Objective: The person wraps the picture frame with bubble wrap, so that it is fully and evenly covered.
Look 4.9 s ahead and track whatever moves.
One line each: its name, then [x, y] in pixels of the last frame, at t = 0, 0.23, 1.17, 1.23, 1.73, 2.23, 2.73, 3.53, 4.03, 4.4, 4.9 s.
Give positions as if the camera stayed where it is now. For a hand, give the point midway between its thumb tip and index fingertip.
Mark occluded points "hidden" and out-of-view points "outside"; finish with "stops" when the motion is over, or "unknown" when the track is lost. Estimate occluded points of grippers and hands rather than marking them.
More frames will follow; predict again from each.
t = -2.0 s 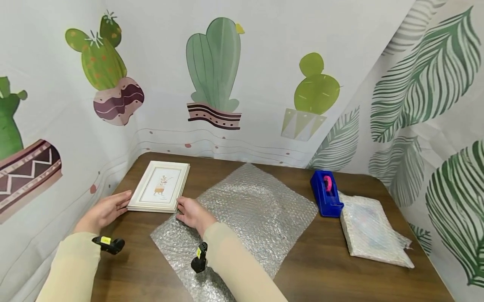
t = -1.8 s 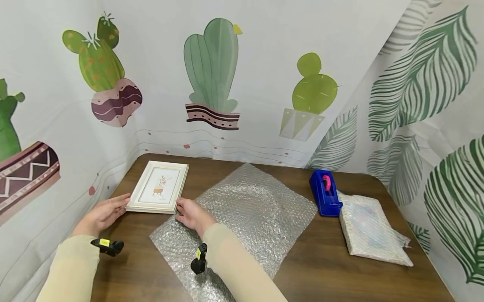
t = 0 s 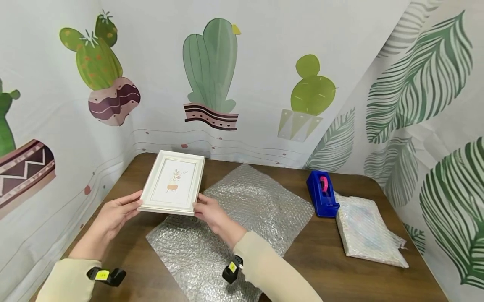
white picture frame: [173, 182] [184, 185] [223, 205] [225, 207] [232, 217] [238, 217] [239, 216] [241, 219] stops
left hand: [143, 199] [156, 199] [196, 220] [198, 222] [206, 234] [213, 234] [216, 231] [218, 237] [218, 236] [217, 228] [221, 229]
right hand: [194, 200] [204, 203] [245, 228] [247, 230] [254, 239] [261, 239] [263, 237] [265, 241] [265, 240] [253, 249] outside

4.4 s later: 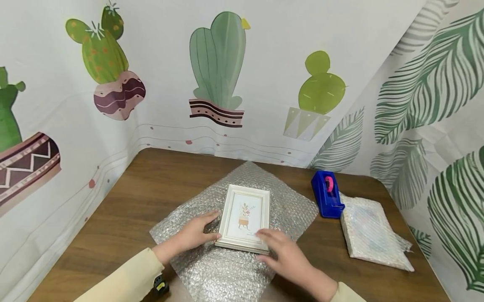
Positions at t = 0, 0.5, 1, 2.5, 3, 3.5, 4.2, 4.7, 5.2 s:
clear bubble wrap sheet: [237, 228] [237, 228] [237, 228] [242, 216] stops
right hand: [257, 248] outside outside [250, 217] [251, 213] [251, 214] [251, 214] [247, 228] [243, 234]

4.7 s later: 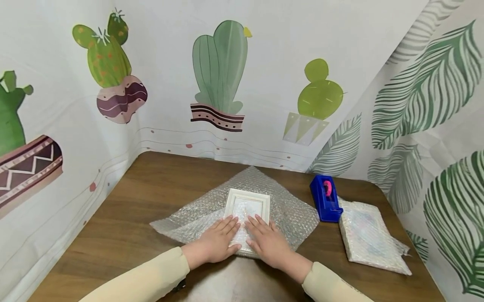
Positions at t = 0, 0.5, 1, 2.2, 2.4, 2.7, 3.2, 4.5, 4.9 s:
right hand: [247, 231] [243, 237] [243, 237] [274, 180] [274, 178] [266, 173] [255, 181] [247, 213] [246, 219]

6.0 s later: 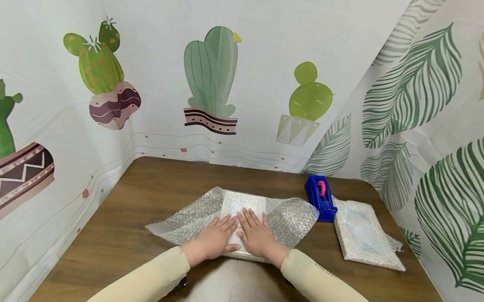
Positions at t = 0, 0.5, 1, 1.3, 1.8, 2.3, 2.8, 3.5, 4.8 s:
clear bubble wrap sheet: [241, 223] [241, 223] [241, 222] [241, 223] [240, 222] [242, 222] [256, 223] stops
left hand: [238, 237] [208, 236] [196, 228] [198, 248] [189, 245] [195, 217] [237, 224] [250, 231] [256, 243]
right hand: [239, 224] [239, 223] [239, 223] [239, 223] [239, 222] [239, 223] [240, 225] [248, 213] [244, 214]

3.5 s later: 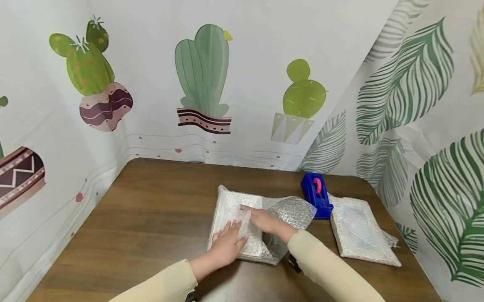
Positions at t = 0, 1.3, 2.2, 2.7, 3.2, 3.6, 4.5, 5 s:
left hand: [246, 231] [252, 243] [244, 237] stops
right hand: [244, 213] [240, 214] [240, 216] [251, 204] [302, 220] [313, 231] [278, 227] [278, 221]

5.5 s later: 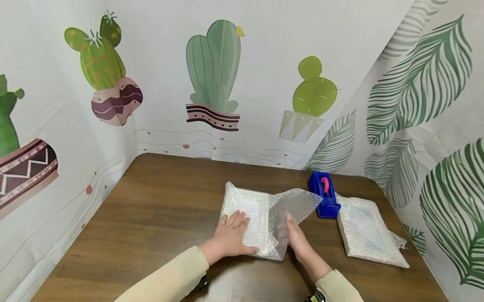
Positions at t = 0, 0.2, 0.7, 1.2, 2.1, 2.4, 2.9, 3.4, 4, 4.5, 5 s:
clear bubble wrap sheet: [261, 221] [260, 221] [252, 219] [254, 219] [247, 218] [246, 219] stops
right hand: [289, 216] [289, 214] [279, 206] unknown

